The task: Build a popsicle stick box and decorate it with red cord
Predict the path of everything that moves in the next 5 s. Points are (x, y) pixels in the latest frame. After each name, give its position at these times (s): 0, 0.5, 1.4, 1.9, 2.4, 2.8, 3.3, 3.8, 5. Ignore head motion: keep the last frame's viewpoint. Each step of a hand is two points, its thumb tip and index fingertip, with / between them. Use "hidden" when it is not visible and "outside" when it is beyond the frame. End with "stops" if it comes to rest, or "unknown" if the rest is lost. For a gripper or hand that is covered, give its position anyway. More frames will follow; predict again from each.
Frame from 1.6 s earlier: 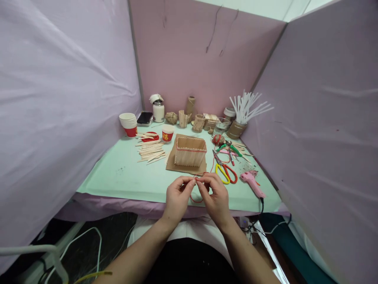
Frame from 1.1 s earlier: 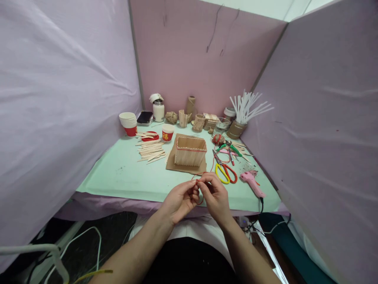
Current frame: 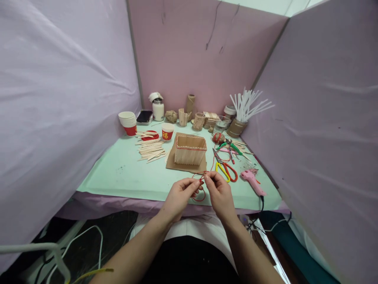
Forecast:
left hand: (202, 180)/(204, 185) (201, 183)/(202, 185) (204, 185)/(205, 189) (200, 181)/(200, 188) (142, 162)/(145, 171) (176, 176)/(177, 176) (201, 188)/(202, 193) (201, 188)/(202, 188) (198, 184)/(201, 184)
right hand: (205, 175)/(204, 180) (203, 179)/(202, 183) (205, 175)/(206, 180) (201, 180)/(201, 185) (213, 176)/(212, 179) (206, 179)/(206, 183) (203, 184)/(203, 191) (204, 185)/(204, 191) (205, 190)/(201, 187)

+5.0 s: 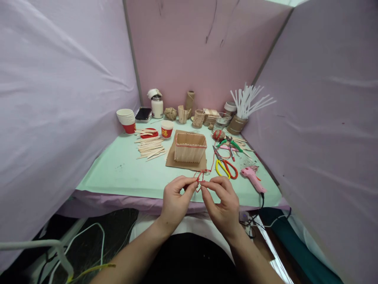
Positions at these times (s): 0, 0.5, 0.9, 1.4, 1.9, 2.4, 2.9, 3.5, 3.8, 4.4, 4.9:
left hand: (198, 182)/(201, 182) (201, 186)/(204, 186) (205, 191)/(208, 192) (202, 187)/(204, 187) (202, 187)/(204, 189) (201, 186)/(204, 185) (199, 185)/(203, 189) (199, 184)/(201, 188) (198, 184)/(200, 186) (197, 183)/(200, 185) (198, 186)/(202, 185)
right hand: (206, 188)/(201, 184) (211, 180)/(208, 173) (214, 178)/(210, 180) (210, 189)/(210, 182) (207, 185)/(207, 190) (206, 182)/(205, 184) stops

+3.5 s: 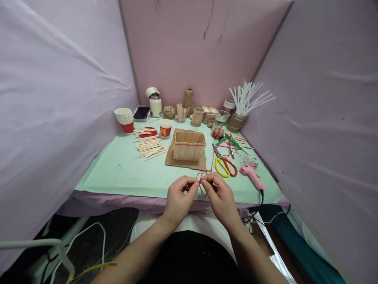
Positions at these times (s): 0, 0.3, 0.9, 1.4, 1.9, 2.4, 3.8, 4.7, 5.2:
left hand: (198, 183)/(200, 186) (197, 182)/(199, 185) (196, 182)/(199, 183) (197, 185)/(201, 184) (196, 180)/(196, 183) (197, 181)/(198, 184) (203, 183)/(204, 188) (204, 187)/(206, 188) (205, 191)/(207, 192)

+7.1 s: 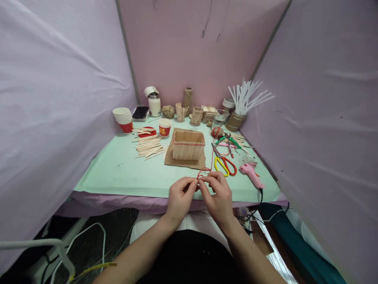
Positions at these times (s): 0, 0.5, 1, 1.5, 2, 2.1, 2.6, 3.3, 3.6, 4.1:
red cord piece: (200, 177) (199, 178) (200, 180) (204, 180) (204, 177) (203, 177) (205, 176) (208, 188) (209, 190) (198, 179)
left hand: (197, 181)/(201, 183) (198, 183)/(203, 186) (200, 180)/(202, 186) (203, 186)/(204, 187) (205, 183)/(204, 187) (205, 183)/(204, 187) (205, 186)/(204, 188) (208, 191)/(208, 195) (209, 193)/(209, 199) (200, 183)/(202, 184)
right hand: (202, 181)/(198, 180) (201, 181)/(198, 181) (203, 183)/(201, 185) (209, 177)/(210, 181) (207, 178)/(207, 175) (205, 180)/(207, 182) (208, 178)/(204, 177) (210, 174)/(207, 175) (211, 174)/(208, 175) (208, 187)/(200, 182)

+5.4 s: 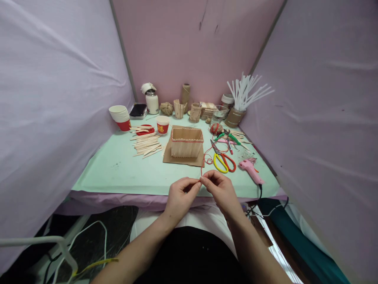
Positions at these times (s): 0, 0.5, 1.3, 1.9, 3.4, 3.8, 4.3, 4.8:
red cord piece: (201, 177) (198, 174) (195, 178) (197, 176) (192, 159) (189, 146) stops
popsicle stick box: (187, 142) (187, 142) (187, 142) (187, 142) (186, 140) (185, 133) stops
left hand: (201, 183)/(203, 185) (196, 180)/(200, 180) (195, 178)/(197, 186) (196, 176)/(198, 183) (192, 159)/(190, 162) (190, 146)/(188, 147) stops
right hand: (201, 177)/(203, 180) (202, 178)/(199, 177) (200, 178)/(199, 180) (200, 176)/(198, 179) (196, 157)/(194, 157) (190, 146)/(187, 146) (187, 146)/(187, 143) (188, 147)/(188, 148)

